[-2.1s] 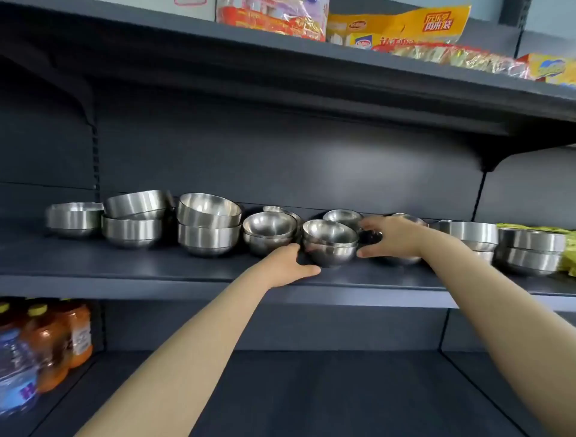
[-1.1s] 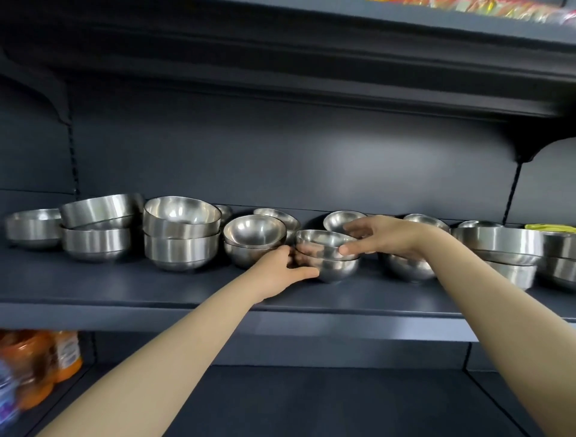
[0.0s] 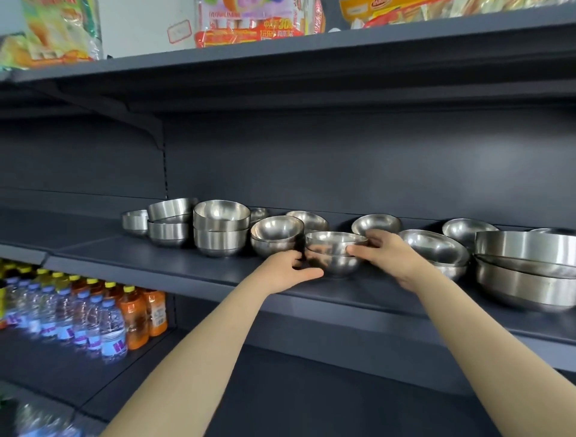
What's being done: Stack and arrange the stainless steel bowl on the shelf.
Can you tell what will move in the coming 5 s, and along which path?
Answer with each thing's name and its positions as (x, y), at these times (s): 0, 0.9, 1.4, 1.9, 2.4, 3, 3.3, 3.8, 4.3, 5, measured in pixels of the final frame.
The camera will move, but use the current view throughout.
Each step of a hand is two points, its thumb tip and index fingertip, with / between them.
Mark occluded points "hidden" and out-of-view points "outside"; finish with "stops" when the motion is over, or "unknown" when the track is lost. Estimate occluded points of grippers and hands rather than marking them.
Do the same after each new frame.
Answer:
stack of deep steel bowls: (221, 228) (221, 228) (221, 228) (221, 228) (221, 228) (227, 229) (231, 231) stops
left hand: (324, 271)/(309, 258) (270, 250)/(257, 249) (270, 246)/(263, 246) (273, 247)/(266, 247) (203, 251)/(189, 240) (212, 244)/(214, 234) (216, 244)/(219, 233) (180, 258)/(189, 240) (147, 233)/(145, 224) (155, 233)/(166, 226)
right hand: (345, 248)/(361, 230) (269, 238)/(288, 210) (269, 237)/(295, 214) (277, 237)/(295, 214) (227, 220)/(246, 196) (210, 220)/(234, 194) (210, 221)/(240, 199) (191, 207)/(222, 190) (147, 202)/(174, 181) (143, 209)/(193, 198)

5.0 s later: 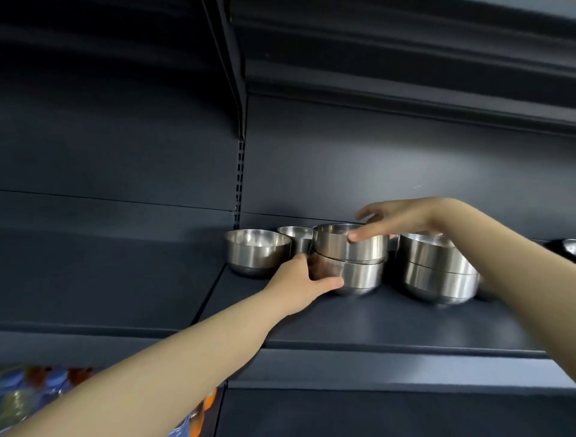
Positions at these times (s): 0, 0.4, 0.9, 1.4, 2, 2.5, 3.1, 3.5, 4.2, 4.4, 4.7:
stack of deep steel bowls: (349, 259) (358, 261) (358, 261) (357, 259) (357, 260) (333, 256) stops
stack of deep steel bowls: (439, 269) (439, 269) (439, 269) (439, 269) (439, 269) (439, 269) (439, 269) (440, 267) (449, 266) stops
left hand: (342, 279)/(314, 260) (352, 281)/(321, 262) (354, 282)/(325, 273) (348, 290)/(326, 269) (348, 280)/(314, 257) (328, 280)/(306, 268) (410, 307)/(378, 276) (447, 279)/(411, 254) (448, 284)/(408, 261) (436, 284)/(410, 262) (430, 290)/(419, 266)
right hand: (349, 244)/(354, 220) (356, 241)/(363, 229) (348, 239)/(348, 219) (352, 257)/(347, 217) (355, 260)/(348, 215) (334, 260)/(328, 212) (450, 248)/(420, 220) (471, 255)/(431, 229) (396, 222)/(382, 205) (382, 232)/(377, 211) (380, 244)/(374, 224)

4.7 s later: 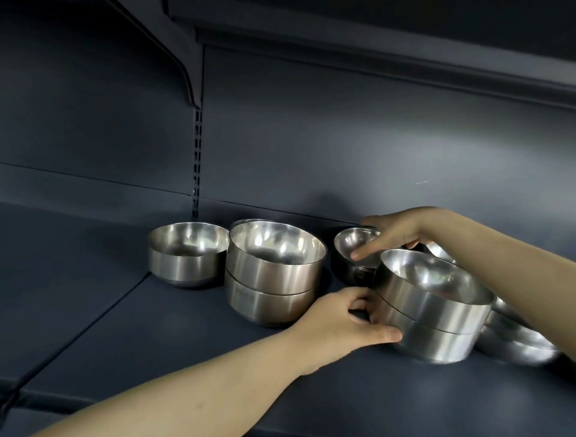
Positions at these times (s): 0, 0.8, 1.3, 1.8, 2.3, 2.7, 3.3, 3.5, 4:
stack of deep steel bowls: (432, 305) (429, 307) (407, 307) (393, 302) stops
stack of shallow steel bowls: (517, 335) (517, 335) (517, 335) (517, 335) (533, 334) (523, 332) (517, 329) stops
stack of small steel bowls: (447, 257) (447, 257) (447, 257) (447, 257) (447, 257) (447, 257) (452, 260) (452, 261) (457, 265)
left hand: (392, 338)/(385, 302) (416, 341)/(376, 271) (406, 341)/(369, 289) (467, 401)/(432, 362) (571, 360)/(513, 327) (552, 361)/(503, 324) (542, 362)/(501, 321) stops
right hand: (347, 260)/(356, 226) (388, 247)/(379, 220) (495, 312)/(453, 253) (555, 311)/(521, 267) outside/(549, 263) (516, 268)/(489, 236) (443, 270)/(446, 247) (443, 272)/(446, 249) (449, 264)/(450, 240)

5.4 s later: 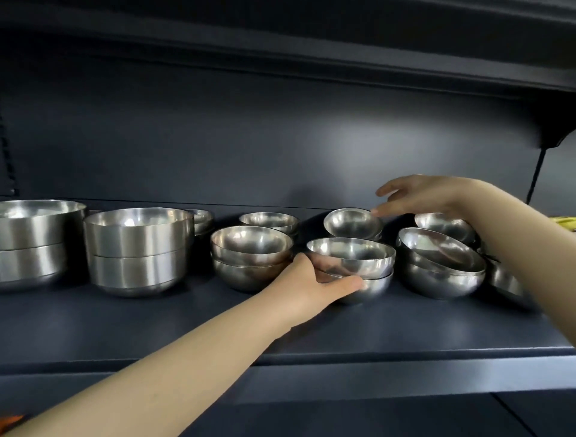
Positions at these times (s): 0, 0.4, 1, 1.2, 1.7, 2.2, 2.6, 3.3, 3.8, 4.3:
stack of shallow steel bowls: (351, 268) (346, 269) (346, 268) (346, 267) (347, 267) (347, 269) (344, 269) (337, 269) stops
stack of shallow steel bowls: (441, 263) (441, 263) (441, 263) (441, 263) (441, 263) (441, 263) (441, 263) (441, 263) (435, 259) (409, 257)
left hand: (363, 277)/(343, 269) (351, 281)/(340, 272) (344, 281)/(339, 273) (343, 281)/(338, 272) (345, 281)/(341, 274) (345, 281)/(338, 273) (355, 294)/(335, 270) (465, 327)/(405, 278) (455, 282)/(425, 269) (430, 278)/(405, 269)
right hand: (369, 213)/(372, 196) (353, 226)/(350, 198) (352, 233)/(347, 202) (355, 234)/(347, 203) (353, 234)/(347, 204) (360, 232)/(351, 197) (447, 245)/(405, 216) (506, 262)/(481, 224) (467, 251)/(435, 217) (415, 252)/(390, 224)

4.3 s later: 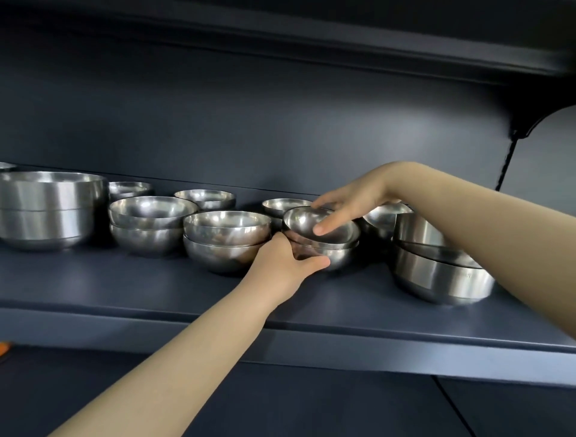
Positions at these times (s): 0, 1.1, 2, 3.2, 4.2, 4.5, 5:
stack of deep steel bowls: (441, 261) (441, 261) (444, 256) (406, 247) stops
stack of small steel bowls: hidden hidden outside outside (482, 245) (472, 245) (472, 245)
left hand: (326, 258)/(308, 248) (320, 264)/(304, 261) (471, 278)/(409, 252) (414, 267)/(371, 250) (412, 267)/(377, 253) (410, 267)/(381, 253) (407, 268)/(375, 252)
right hand: (314, 230)/(313, 205) (377, 216)/(391, 189) (468, 240)/(473, 207) (485, 222)/(483, 208) (467, 248)/(441, 220) (445, 210)/(423, 193) (403, 208)/(406, 224)

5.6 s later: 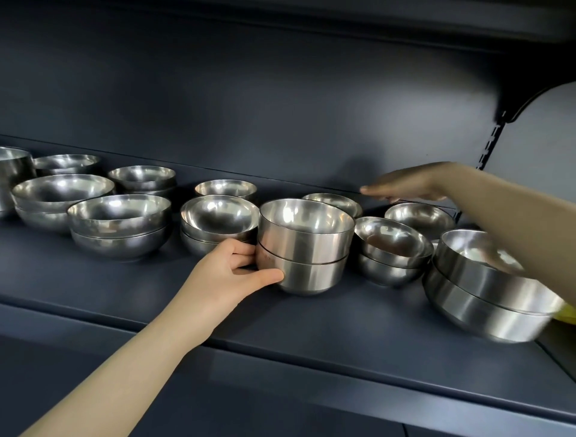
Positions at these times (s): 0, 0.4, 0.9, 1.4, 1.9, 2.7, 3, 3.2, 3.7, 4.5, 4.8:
left hand: (282, 276)/(263, 252) (283, 275)/(264, 252) (283, 274)/(264, 251) (290, 279)/(264, 254) (276, 275)/(255, 262) (479, 346)/(429, 282) (492, 321)/(439, 273) (488, 320)/(440, 274) (386, 306)/(377, 282) (280, 284)/(258, 261) (287, 276)/(265, 257)
right hand: (351, 191)/(361, 196) (395, 215)/(405, 219) (403, 218)/(407, 222) (414, 190)/(411, 185) (469, 243)/(494, 210) (548, 290)/outside (536, 293)/outside (536, 293)/(573, 259) (513, 286)/outside (311, 250)/(320, 234) (319, 254)/(323, 235)

